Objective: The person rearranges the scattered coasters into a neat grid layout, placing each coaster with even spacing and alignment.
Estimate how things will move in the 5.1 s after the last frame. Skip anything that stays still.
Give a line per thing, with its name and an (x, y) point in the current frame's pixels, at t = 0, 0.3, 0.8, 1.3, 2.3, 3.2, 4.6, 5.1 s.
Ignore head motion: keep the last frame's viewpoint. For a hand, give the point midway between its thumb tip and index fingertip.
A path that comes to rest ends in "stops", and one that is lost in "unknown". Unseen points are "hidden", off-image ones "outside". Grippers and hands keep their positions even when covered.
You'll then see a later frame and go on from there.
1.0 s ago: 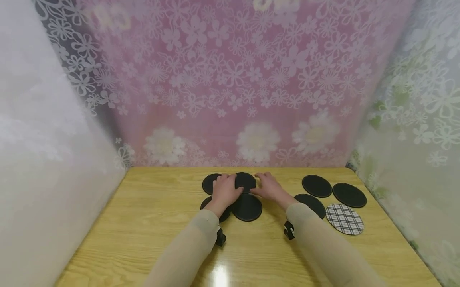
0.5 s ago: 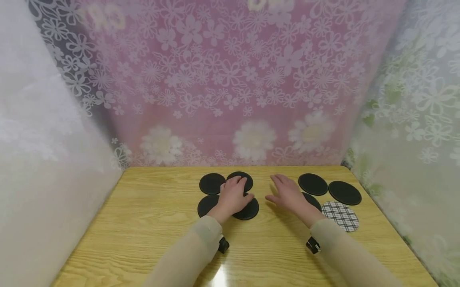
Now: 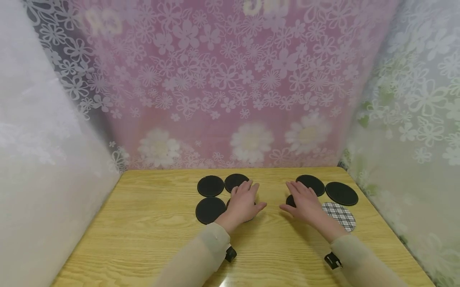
black round coaster: (302, 207) (302, 207) (302, 207) (302, 207) (303, 207) (302, 209) (298, 207) (285, 201)
left hand: (267, 193) (274, 197) (286, 202) (291, 206) (293, 206) (295, 212) (292, 208) (280, 201)
right hand: (287, 194) (299, 198) (309, 204) (310, 208) (313, 208) (314, 212) (311, 208) (298, 202)

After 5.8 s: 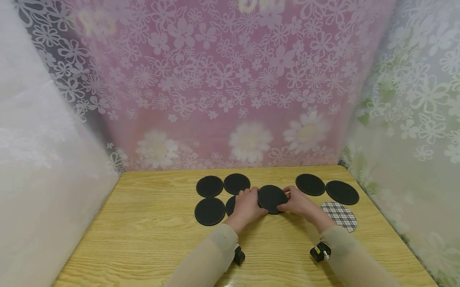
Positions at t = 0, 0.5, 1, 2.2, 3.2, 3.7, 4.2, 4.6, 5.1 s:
left hand: (268, 199) (267, 202) (266, 204) (266, 206) (266, 199) (276, 189) (281, 186) stops
right hand: (284, 199) (283, 200) (284, 201) (284, 202) (288, 196) (304, 191) (316, 191) (315, 187) (313, 186)

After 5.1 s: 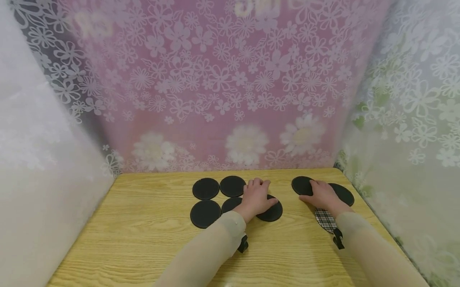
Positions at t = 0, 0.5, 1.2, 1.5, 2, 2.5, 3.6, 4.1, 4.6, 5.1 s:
black round coaster: (306, 187) (300, 193) (300, 197) (299, 199) (298, 200) (300, 198) (287, 188) (272, 183) (261, 188) (262, 182)
left hand: (278, 190) (282, 191) (290, 200) (290, 202) (293, 204) (294, 201) (283, 190) (268, 186) (262, 184) (257, 185)
right hand: (309, 188) (307, 194) (312, 200) (312, 202) (314, 205) (315, 202) (305, 185) (290, 180) (278, 180) (279, 179)

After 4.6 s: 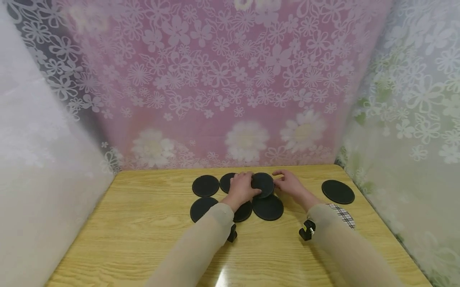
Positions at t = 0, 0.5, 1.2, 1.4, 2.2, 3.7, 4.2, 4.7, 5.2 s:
left hand: (263, 181) (257, 182) (256, 184) (256, 184) (254, 184) (241, 195) (237, 193) (206, 198) unknown
right hand: (278, 177) (279, 176) (273, 183) (273, 188) (269, 189) (261, 197) (259, 196) (242, 196) (236, 200)

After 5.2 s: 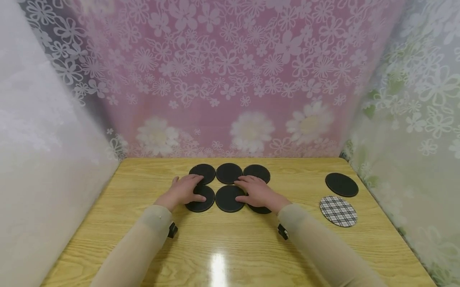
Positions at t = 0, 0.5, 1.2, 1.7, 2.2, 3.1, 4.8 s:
right hand: (240, 190) (240, 190) (269, 184) (301, 191) (334, 199) (352, 210) (350, 214)

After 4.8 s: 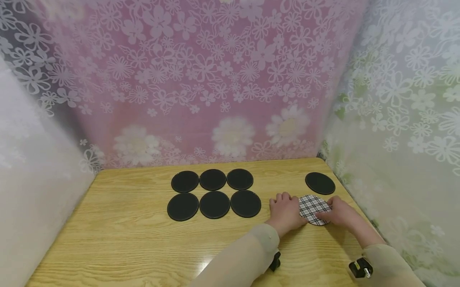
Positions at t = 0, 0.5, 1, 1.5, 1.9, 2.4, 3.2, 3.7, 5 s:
white plaid round coaster: (316, 210) (313, 207) (300, 197) (282, 194) (273, 194) (273, 193) (275, 198) (276, 201) (276, 203)
left hand: (306, 212) (305, 212) (292, 201) (276, 198) (267, 198) (267, 197) (269, 197) stops
right hand: (328, 210) (327, 200) (315, 191) (297, 186) (288, 187) (288, 186) (290, 193) (290, 196) (290, 198)

